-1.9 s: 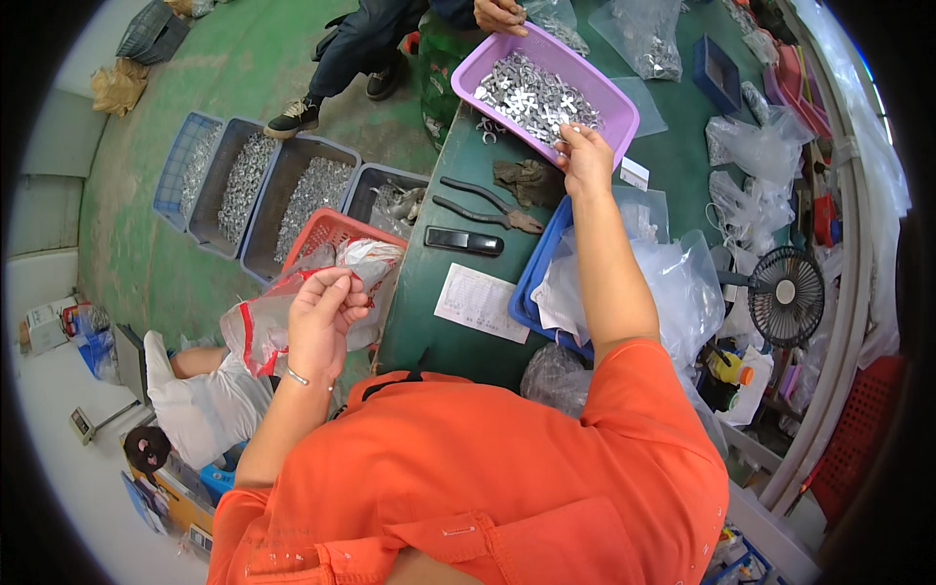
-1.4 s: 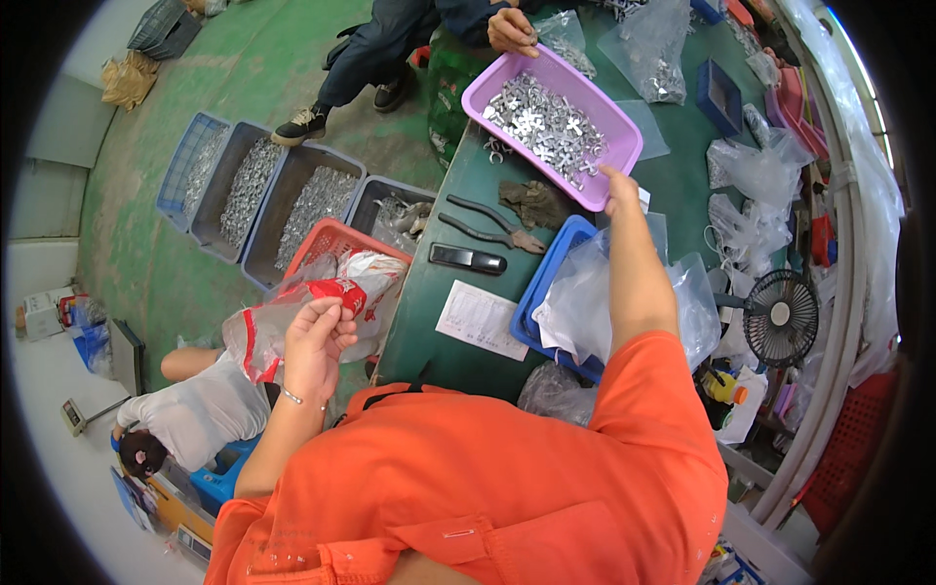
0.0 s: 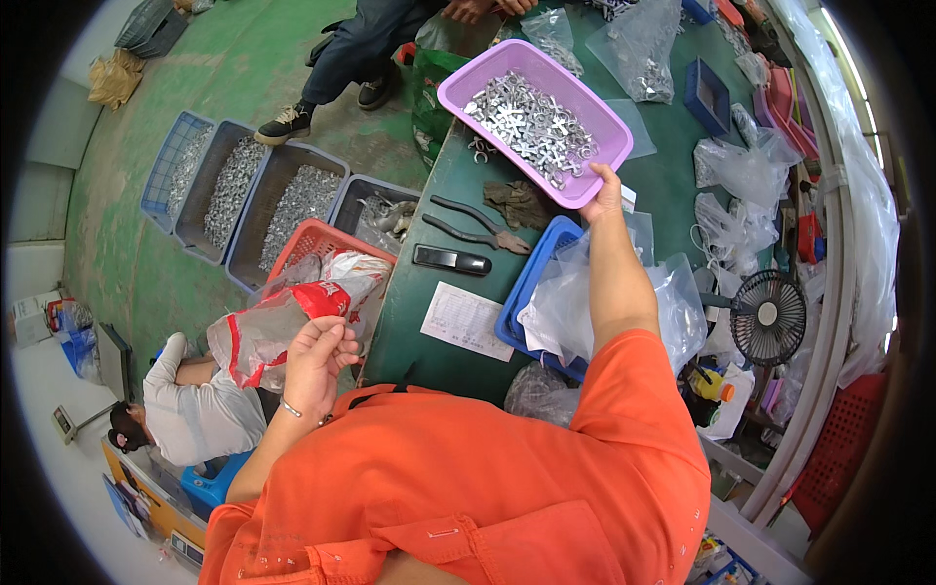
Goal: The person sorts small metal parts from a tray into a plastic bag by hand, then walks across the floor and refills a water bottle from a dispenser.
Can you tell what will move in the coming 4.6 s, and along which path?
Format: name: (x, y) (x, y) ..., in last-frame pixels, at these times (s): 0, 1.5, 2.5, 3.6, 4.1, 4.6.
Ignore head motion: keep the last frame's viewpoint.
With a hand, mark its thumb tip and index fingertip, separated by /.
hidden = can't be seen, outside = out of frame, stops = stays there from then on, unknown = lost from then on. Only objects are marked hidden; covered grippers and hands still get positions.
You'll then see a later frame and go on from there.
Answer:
purple plastic basket of metal parts: (535, 123) (258, 359) (214, 415) (198, 422) (198, 426) (190, 430)
left hand: (336, 327)/(340, 321) (267, 399)/(265, 365) (231, 439)/(228, 420) (220, 445)/(219, 428) (219, 448)/(216, 430) (214, 454)/(210, 444)
right hand: (592, 165)/(582, 151) (375, 359)/(350, 322) (258, 394)/(252, 379) (233, 408)/(227, 394) stops

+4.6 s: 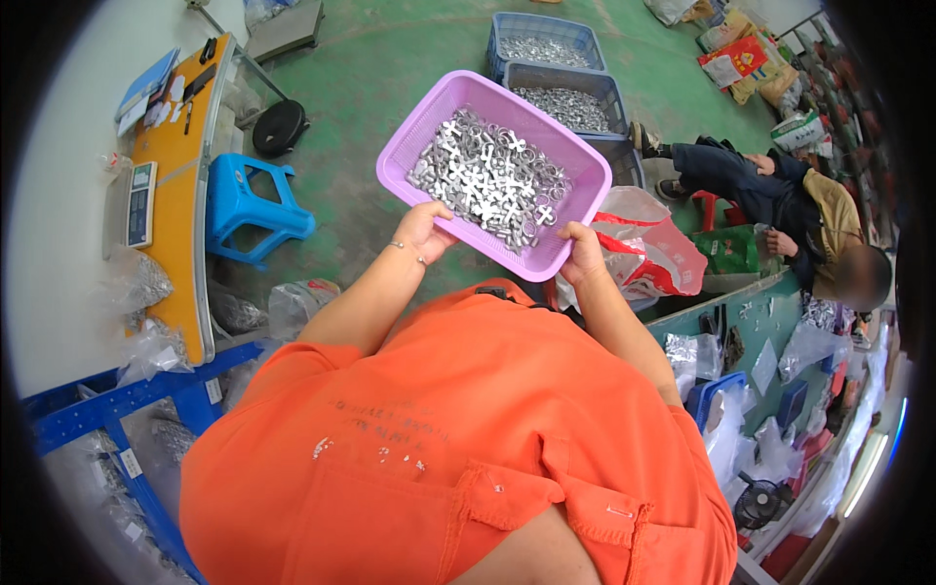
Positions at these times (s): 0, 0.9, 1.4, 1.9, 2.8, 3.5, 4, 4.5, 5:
purple plastic basket of metal parts: (493, 174) (527, 201) (520, 204) (510, 214) (495, 212) (481, 217) (475, 218) (471, 215) (469, 213)
cross-shaped metal part: hidden hidden hidden hidden hidden hidden hidden (493, 198) (484, 178)
left hand: (450, 211)/(454, 199) (479, 246)/(487, 232) (470, 251)/(479, 236) (461, 259)/(469, 247) (452, 259)/(459, 245) (447, 265)/(452, 247) (443, 267)/(447, 250) (439, 266)/(443, 247) (434, 263)/(436, 252)
right hand: (559, 228)/(552, 208) (553, 218)/(548, 209) (552, 221)/(551, 209) (539, 224)/(538, 225) (535, 218)/(530, 216) (505, 223)/(503, 213) (483, 234)/(482, 214) (495, 201)/(493, 193) (494, 180)/(494, 167)

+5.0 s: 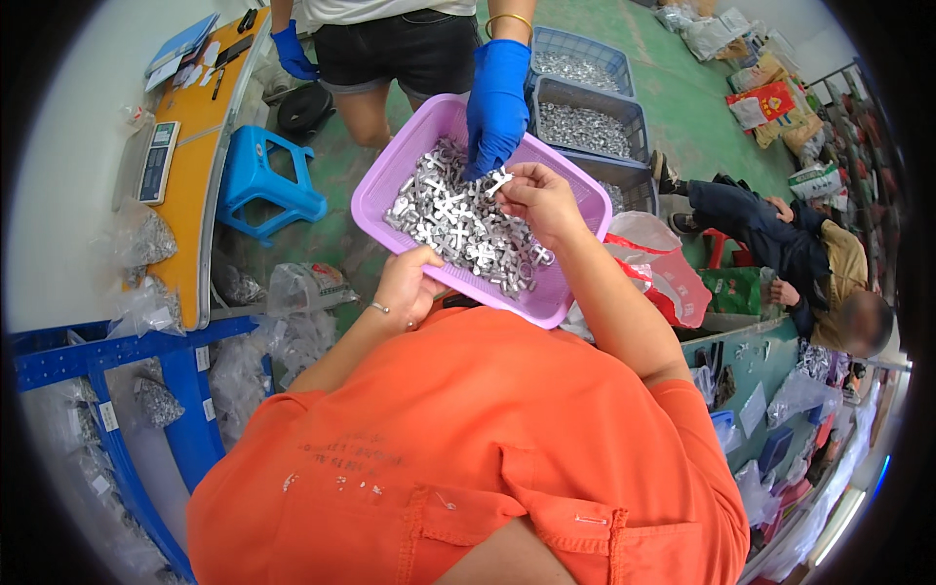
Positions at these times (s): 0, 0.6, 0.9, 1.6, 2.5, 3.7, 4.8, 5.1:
purple plastic basket of metal parts: (480, 212) (477, 207) (478, 207) (474, 207) (472, 183) (482, 177) (424, 165) (421, 165)
cross-shaped metal part: hidden hidden hidden (530, 219) (525, 195) hidden hidden hidden
left hand: (438, 256)/(441, 246) (436, 247)/(438, 238) (435, 249)/(437, 240) (431, 242)/(433, 239) (429, 222)/(431, 215) (439, 224)/(443, 216) (383, 213)/(389, 192) (380, 213)/(388, 196)
right hand: (508, 184)/(510, 172) (515, 208)/(514, 201) (460, 244)/(461, 223) (523, 227)/(525, 213) (538, 217)/(538, 209) (513, 197)/(515, 194) (445, 136)/(444, 135) (443, 145)/(440, 138)

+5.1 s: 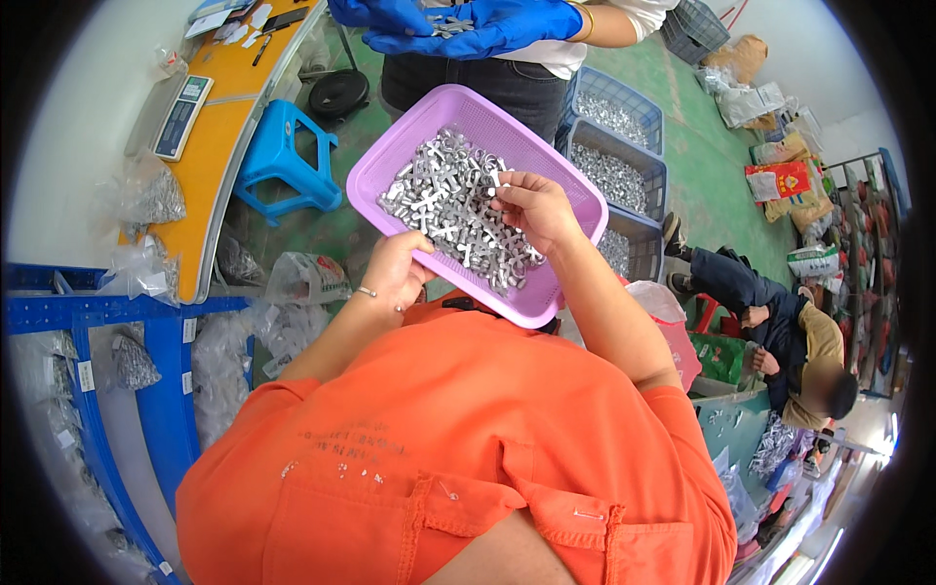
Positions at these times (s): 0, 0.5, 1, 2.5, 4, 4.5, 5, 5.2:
purple plastic basket of metal parts: (475, 203) (472, 205) (470, 206) (471, 207) (488, 187) stops
left hand: (426, 243)/(434, 225) (423, 246)/(429, 228) (422, 246)/(427, 224) (420, 243)/(428, 230) (433, 225)/(440, 207) (435, 226)/(439, 217) (440, 222)/(444, 212) (441, 219)/(447, 208)
right hand: (501, 188)/(497, 179) (503, 173)/(500, 176) (505, 164)/(502, 166) (554, 171)/(556, 158) (564, 263)/(553, 236) stops

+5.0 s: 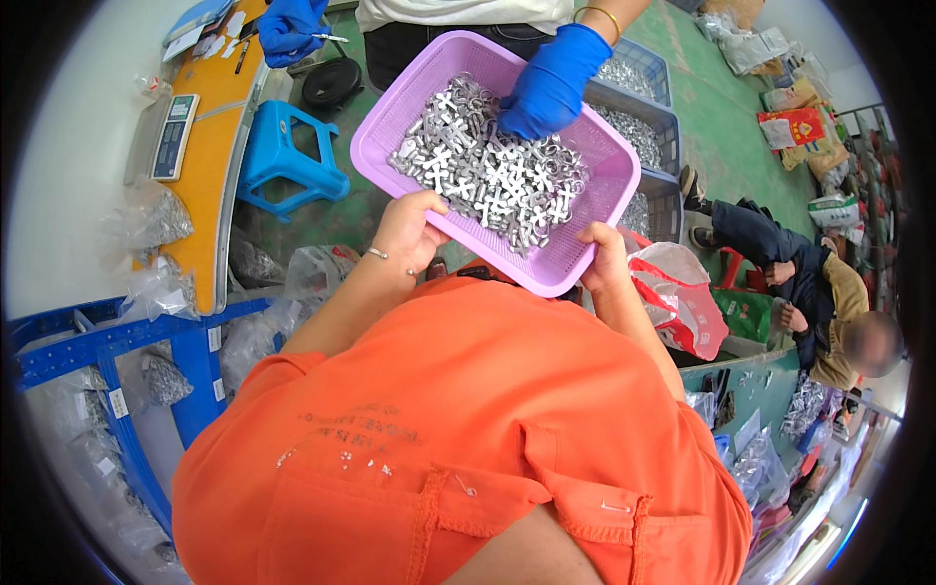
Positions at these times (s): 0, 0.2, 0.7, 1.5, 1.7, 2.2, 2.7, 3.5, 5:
purple plastic basket of metal parts: (494, 164) (494, 160) (497, 158) (505, 160) (511, 159) (484, 131) (502, 147) (518, 167) (523, 169)
small clear zip bag of metal parts: (702, 408) (702, 408) (702, 408) (702, 408) (702, 408) (689, 416) (747, 395) (834, 170) (774, 285)
left hand: (442, 203)/(446, 192) (442, 200)/(448, 187) (442, 199)/(450, 190) (444, 204)/(445, 181) (430, 197)/(437, 186) (392, 168)/(405, 148) (415, 187)/(423, 164) (450, 206)/(459, 186) (457, 210)/(468, 185)
right hand: (582, 233)/(567, 205) (583, 230)/(567, 203) (581, 231)/(566, 203) (582, 241)/(572, 211) (581, 219)/(566, 202) (694, 415)/(713, 422) (744, 398)/(737, 404) (796, 137)/(789, 140) (798, 300)/(794, 298)

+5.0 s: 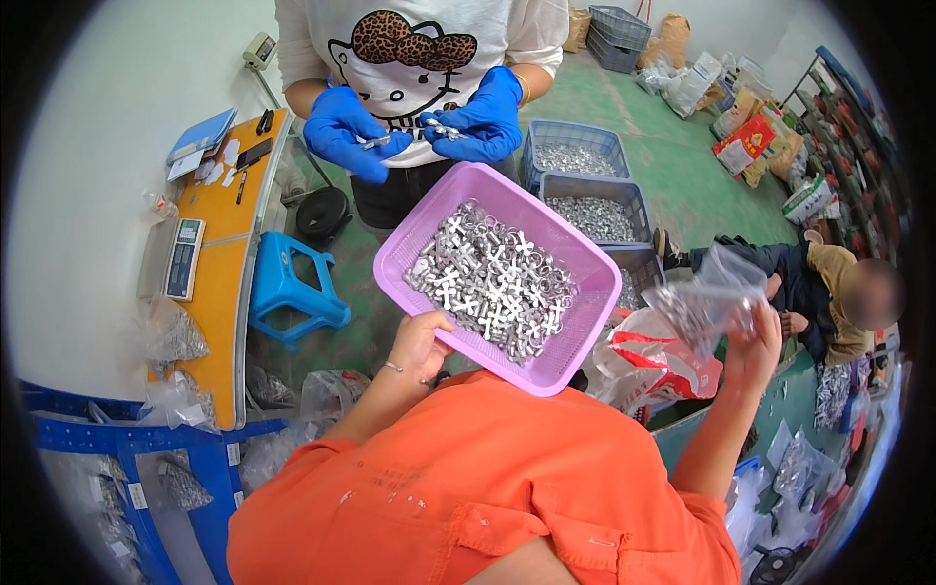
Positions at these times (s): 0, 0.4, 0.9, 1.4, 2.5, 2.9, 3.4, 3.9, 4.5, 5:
small clear zip bag of metal parts: (705, 303) (717, 415) (690, 445) stops
left hand: (447, 323)/(453, 300) (449, 320)/(453, 297) (442, 319)/(451, 299) (443, 316)/(452, 299) (445, 325)/(447, 308) (445, 326)/(443, 308) (445, 328)/(447, 318) stops
right hand: (764, 304)/(760, 304) (750, 416)/(746, 421) (711, 454)/(705, 457) (703, 369)/(711, 362) (565, 334)/(559, 310) stops

